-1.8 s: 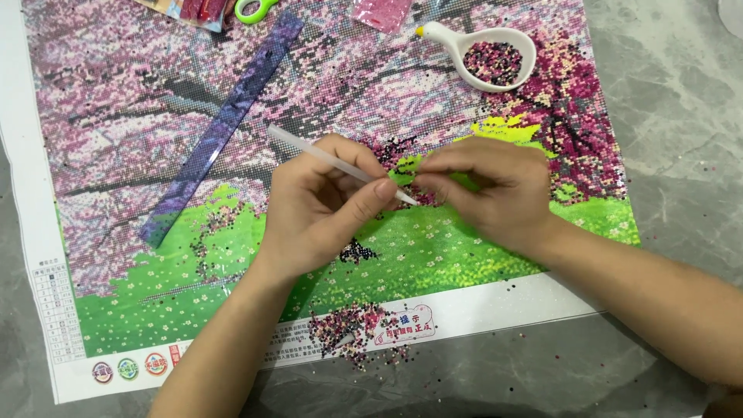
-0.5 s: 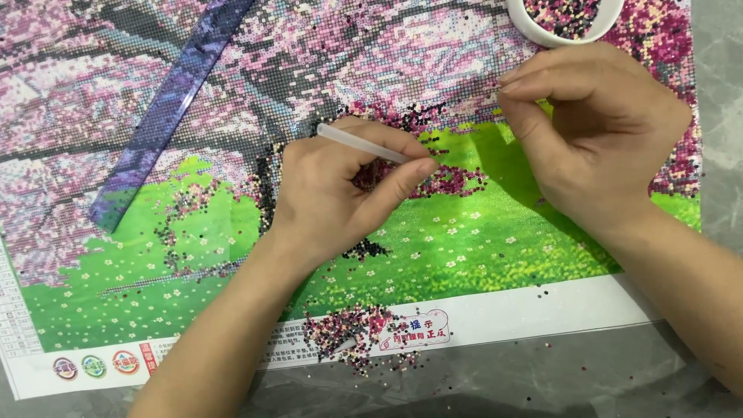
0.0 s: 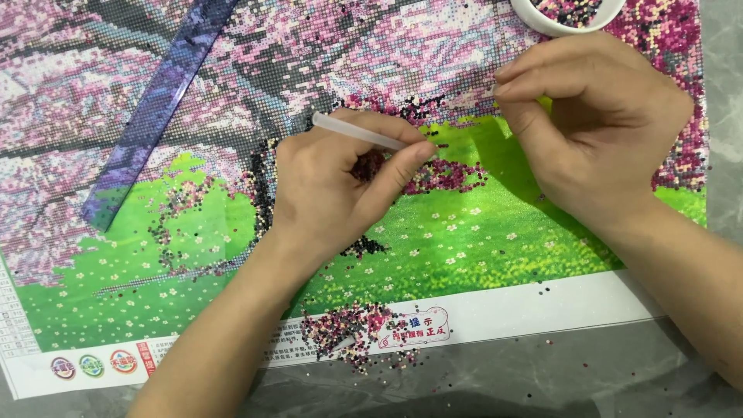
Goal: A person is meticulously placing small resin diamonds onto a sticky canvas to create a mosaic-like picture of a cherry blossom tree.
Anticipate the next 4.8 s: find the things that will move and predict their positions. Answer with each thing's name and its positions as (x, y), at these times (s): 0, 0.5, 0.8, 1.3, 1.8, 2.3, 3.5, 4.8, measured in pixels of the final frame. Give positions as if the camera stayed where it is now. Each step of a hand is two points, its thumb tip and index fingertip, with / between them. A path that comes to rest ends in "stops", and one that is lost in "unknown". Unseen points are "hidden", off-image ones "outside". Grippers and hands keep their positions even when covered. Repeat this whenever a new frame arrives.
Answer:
translucent white diamond painting pen: (369, 136) (380, 142) (387, 146) (386, 145) (392, 151) (380, 145) (360, 142) (359, 179)
left hand: (429, 149)/(417, 135) (438, 157)/(426, 150) (440, 161)/(429, 150) (439, 158)/(430, 150) (443, 162)/(433, 148) (433, 157)/(423, 143) (406, 144)/(412, 149) (422, 194)/(430, 175)
right hand: (499, 75)/(505, 93) (493, 81)/(497, 95) (489, 80)/(494, 98) (490, 81)/(492, 98) (490, 82)/(491, 100) (489, 120)/(475, 152) (468, 140)/(447, 170) (467, 196)/(502, 182)

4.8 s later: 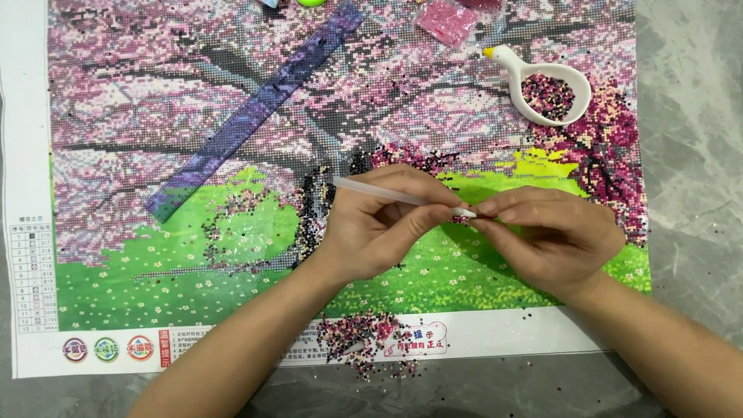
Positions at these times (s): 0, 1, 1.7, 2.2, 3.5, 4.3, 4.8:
translucent white diamond painting pen: (404, 197) (411, 192) (399, 175) (397, 178) (405, 176) (437, 232) (486, 271)
left hand: (449, 212)/(455, 201) (452, 213)/(455, 197) (441, 196)/(435, 180) (433, 191)/(421, 181) (437, 198)/(431, 180) (453, 264)/(456, 255) (501, 285)/(512, 272)
right hand: (474, 226)/(502, 215) (472, 222)/(498, 209) (471, 221)/(498, 205) (472, 219)/(494, 199) (478, 213)/(497, 191) (475, 192)/(493, 175) (472, 191)/(479, 177)

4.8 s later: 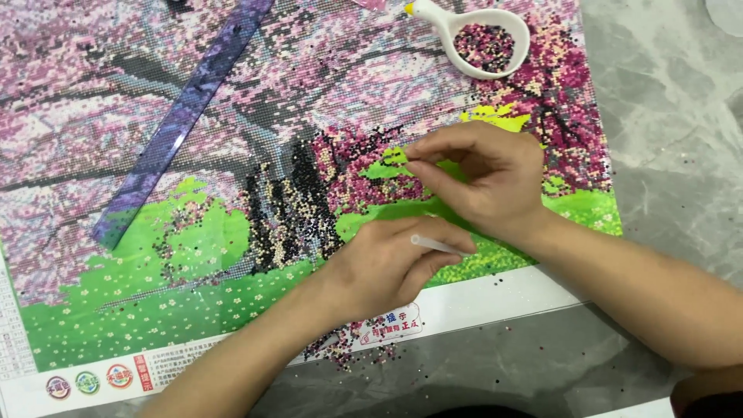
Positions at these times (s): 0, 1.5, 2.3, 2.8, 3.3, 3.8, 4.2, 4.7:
translucent white diamond painting pen: (440, 246) (438, 243) (286, 106) (317, 111) (307, 102) (333, 114) (337, 115) (341, 119)
left hand: (458, 258)/(466, 243) (463, 277)/(469, 259) (336, 118)/(335, 100) (351, 123)/(353, 103) (344, 115)/(343, 97) (360, 128)/(366, 115) stops
right hand: (411, 165)/(415, 148) (408, 171)/(413, 151) (428, 130)/(428, 128) (412, 140)/(418, 137) (412, 141)/(412, 138) (408, 143)/(408, 134) (407, 141)/(403, 129) (418, 142)/(386, 118)

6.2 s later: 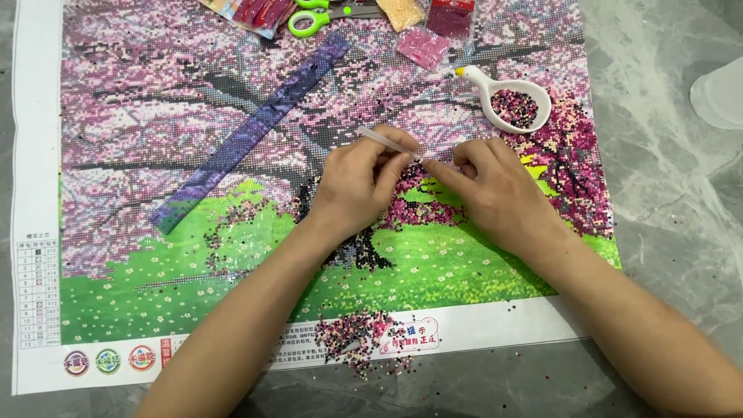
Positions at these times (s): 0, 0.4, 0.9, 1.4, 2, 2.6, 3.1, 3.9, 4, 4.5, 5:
translucent white diamond painting pen: (390, 144) (380, 136) (380, 136) (380, 139) (394, 168) (400, 174) (411, 194) (492, 290) (492, 290) (502, 298) (495, 296)
left hand: (406, 156)/(414, 148) (399, 150)/(409, 144) (400, 153)/(409, 145) (397, 155)/(405, 144) (425, 183)/(433, 173) (431, 187)/(430, 178) (445, 214)/(445, 197) (507, 303)/(516, 294) (505, 302)/(513, 291) (512, 307)/(523, 299) (509, 302)/(520, 297)
right hand: (459, 173)/(428, 162) (456, 171)/(428, 159) (455, 173)/(427, 164) (457, 173)/(425, 163) (448, 194)/(448, 167) (450, 193)/(455, 172) (458, 182)/(463, 171) (444, 188)/(450, 181) stops

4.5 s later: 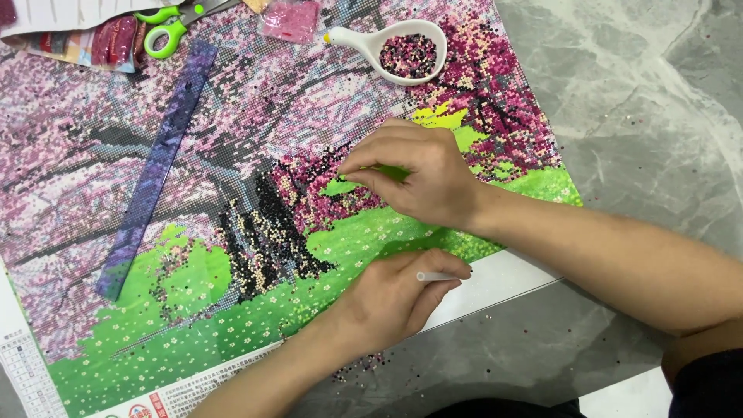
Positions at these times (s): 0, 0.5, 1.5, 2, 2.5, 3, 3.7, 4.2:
translucent white diamond painting pen: (440, 276) (436, 274) (419, 256) (376, 257) (43, 395) (222, 300) (230, 281) (213, 292)
left hand: (454, 281)/(461, 272) (453, 275)/(460, 269) (441, 273)/(449, 265) (400, 286)/(399, 265) (164, 376)/(130, 364) (255, 287)/(248, 277) (258, 277)/(250, 263) (242, 294)/(242, 283)
right hand: (345, 180)/(340, 171) (344, 179)/(339, 171) (345, 179)/(340, 174) (345, 179)/(343, 173) (343, 178)/(344, 172) (320, 292)/(307, 280) (329, 248)/(286, 268) (335, 249)/(287, 270)

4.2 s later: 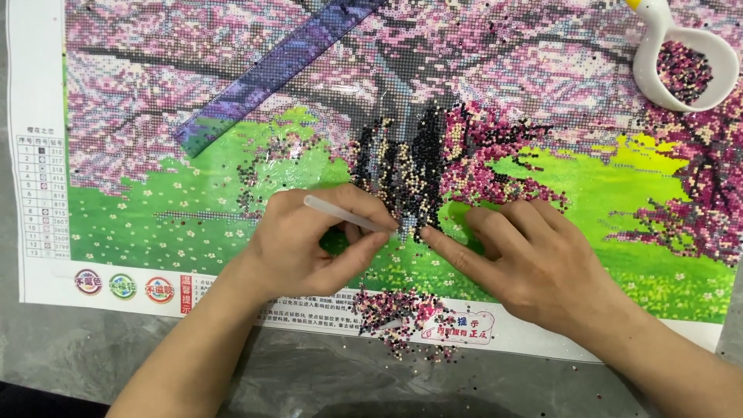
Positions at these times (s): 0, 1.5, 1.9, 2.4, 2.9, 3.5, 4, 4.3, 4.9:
translucent white diamond painting pen: (351, 216) (389, 242) (386, 237) (379, 226) (382, 229) (382, 230) (377, 223) stops
left hand: (383, 235)/(389, 223) (422, 244)/(431, 231) (421, 242)/(430, 231) (416, 240)/(420, 224) stops
right hand: (480, 233)/(425, 230) (479, 228)/(468, 234) (473, 232)/(460, 231) (465, 250)/(447, 249) (480, 253)/(495, 257) (476, 222)/(437, 230) (470, 230)/(442, 235) (470, 230)/(442, 235) (472, 229)/(453, 244)

